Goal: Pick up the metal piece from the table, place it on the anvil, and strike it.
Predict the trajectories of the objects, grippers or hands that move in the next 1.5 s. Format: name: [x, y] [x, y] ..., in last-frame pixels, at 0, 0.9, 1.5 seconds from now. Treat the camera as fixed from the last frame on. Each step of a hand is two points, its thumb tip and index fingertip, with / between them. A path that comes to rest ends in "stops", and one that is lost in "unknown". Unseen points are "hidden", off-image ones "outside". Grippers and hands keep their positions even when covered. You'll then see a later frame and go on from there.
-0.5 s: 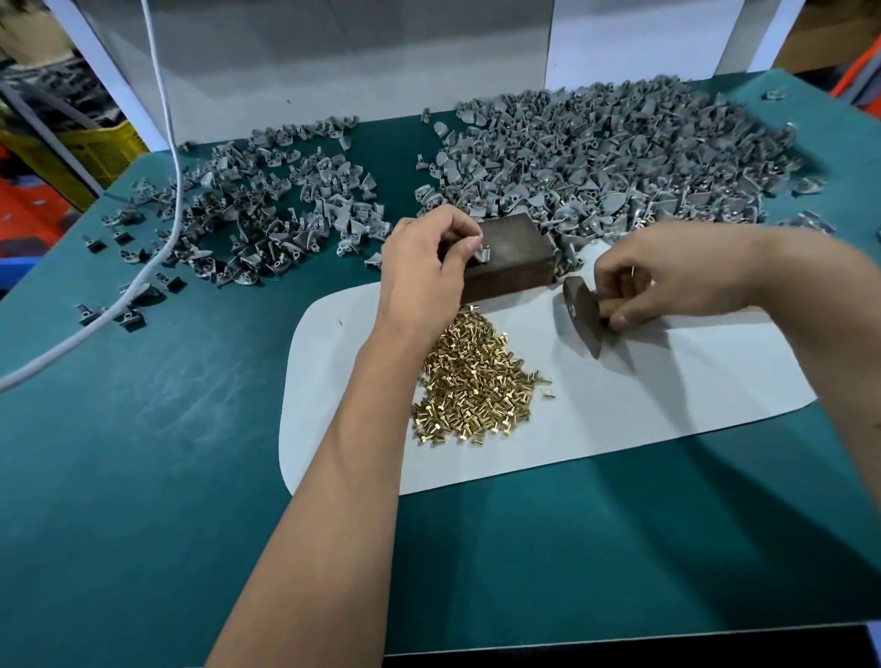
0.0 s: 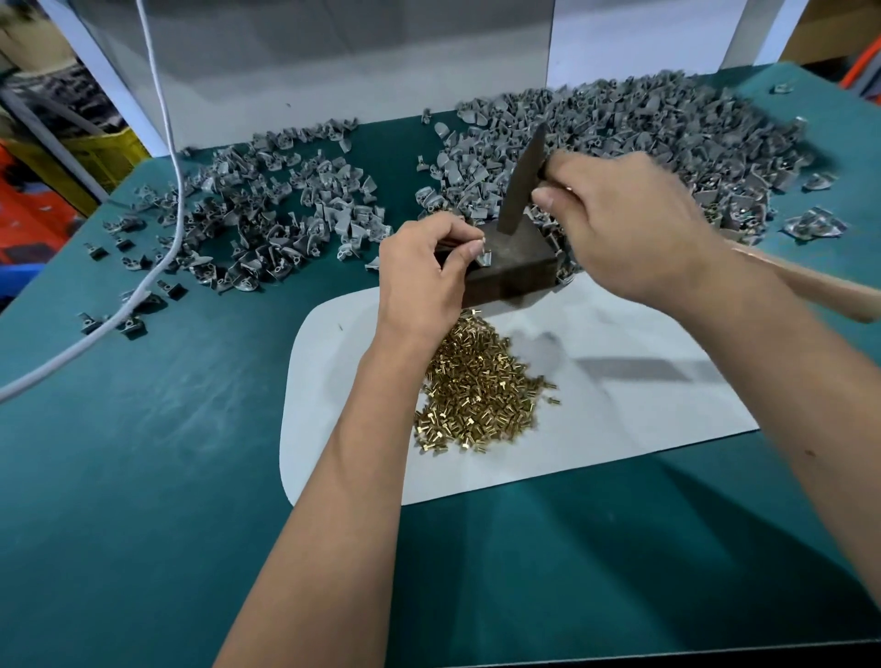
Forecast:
hammer with wooden handle: [647, 220] [634, 219] [654, 245]
left hand: [474, 245]/[480, 244] [462, 253]/[464, 247] [458, 253]/[462, 249]
right hand: [542, 185]/[539, 188] [523, 167]/[528, 177] [535, 237]/[552, 245]

